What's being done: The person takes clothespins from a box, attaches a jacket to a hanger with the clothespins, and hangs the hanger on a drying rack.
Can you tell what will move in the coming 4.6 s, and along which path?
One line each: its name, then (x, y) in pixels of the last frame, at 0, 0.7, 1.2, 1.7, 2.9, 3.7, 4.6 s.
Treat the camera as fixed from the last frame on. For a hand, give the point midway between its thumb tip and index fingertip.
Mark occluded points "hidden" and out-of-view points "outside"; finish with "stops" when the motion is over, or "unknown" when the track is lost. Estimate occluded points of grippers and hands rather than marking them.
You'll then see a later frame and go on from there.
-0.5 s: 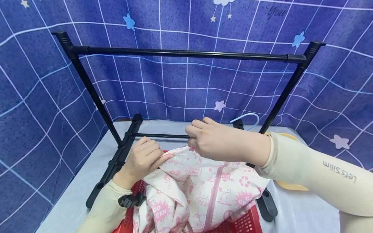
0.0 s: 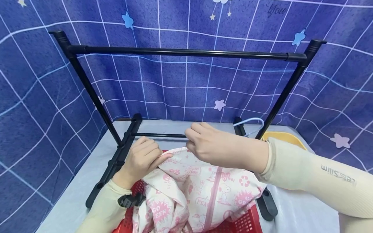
light blue hanger: (255, 131) (249, 131) (249, 132) (249, 132) hidden (236, 138) (235, 138)
right hand: (192, 144) (190, 146) (188, 146) (185, 149) (209, 142) (242, 134) (257, 136)

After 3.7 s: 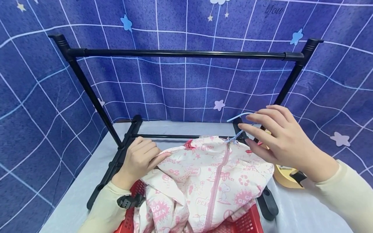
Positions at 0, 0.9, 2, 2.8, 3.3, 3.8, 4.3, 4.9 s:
light blue hanger: (235, 138) (234, 137) (233, 137) (233, 138) (233, 137) (231, 137) (230, 134) (226, 132)
pink clothespin: (189, 144) (188, 143) (187, 144) (187, 144) (187, 144) (185, 143) (183, 142) (179, 141)
pink clothespin: (249, 151) (254, 148) (256, 147) (256, 147) (256, 148) (256, 148) (257, 145) (257, 144)
right hand: (240, 133) (256, 135) (260, 148) (257, 161) (255, 163) (250, 159) (254, 156) (258, 155)

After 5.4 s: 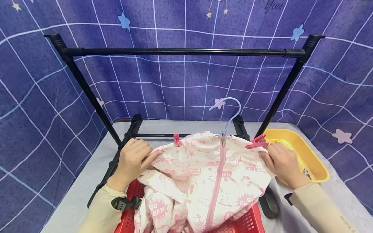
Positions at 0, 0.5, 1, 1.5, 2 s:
white and pink printed jacket: (203, 181) (204, 180) (204, 180) (205, 179) (207, 173)
light blue hanger: (225, 130) (223, 129) (222, 127) (223, 125) (230, 114)
pink clothespin: (177, 139) (176, 138) (173, 138) (172, 136) (176, 123)
pink clothespin: (257, 142) (257, 141) (258, 137) (260, 134) (269, 127)
left hand: (151, 155) (151, 153) (150, 152) (149, 150) (145, 140)
right hand: (262, 155) (260, 153) (261, 146) (264, 142) (270, 136)

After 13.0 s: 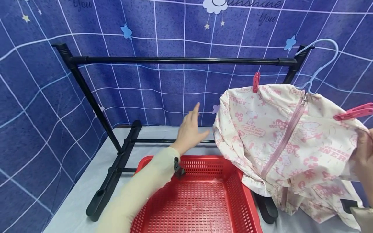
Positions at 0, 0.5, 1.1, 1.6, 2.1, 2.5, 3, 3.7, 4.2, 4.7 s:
white and pink printed jacket: (288, 148) (288, 148) (288, 148) (288, 147) (286, 144) (284, 142) (283, 140) (281, 137) (271, 140) (266, 142)
light blue hanger: (308, 85) (308, 85) (308, 86) (308, 86) (301, 81) (295, 76) (288, 72) (285, 67) (274, 75) (270, 82)
pink clothespin: (256, 82) (255, 83) (254, 83) (254, 84) (251, 82) (248, 80) (246, 79) (244, 74) (238, 81) (237, 84)
pink clothespin: (355, 113) (355, 113) (355, 113) (356, 114) (348, 104) (341, 97) (333, 88) (327, 82) (312, 92) (304, 100)
left hand: (200, 117) (156, 108) (104, 107) (99, 111) (100, 111) (101, 113) (102, 113) stops

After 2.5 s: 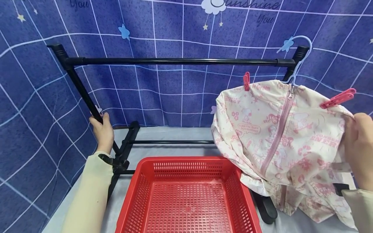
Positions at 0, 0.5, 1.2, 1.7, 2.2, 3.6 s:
white and pink printed jacket: (282, 144) (280, 142) (279, 139) (269, 141) (264, 143) (260, 145)
light blue hanger: (293, 78) (286, 74) (282, 68) (272, 77) (268, 83) (263, 91)
pink clothespin: (247, 82) (244, 80) (242, 76) (236, 82) (235, 86) (231, 90)
pink clothespin: (339, 99) (330, 90) (325, 84) (310, 94) (301, 102) (293, 114)
right hand: (348, 120) (344, 110) (338, 105) (323, 113) (314, 122) (302, 132)

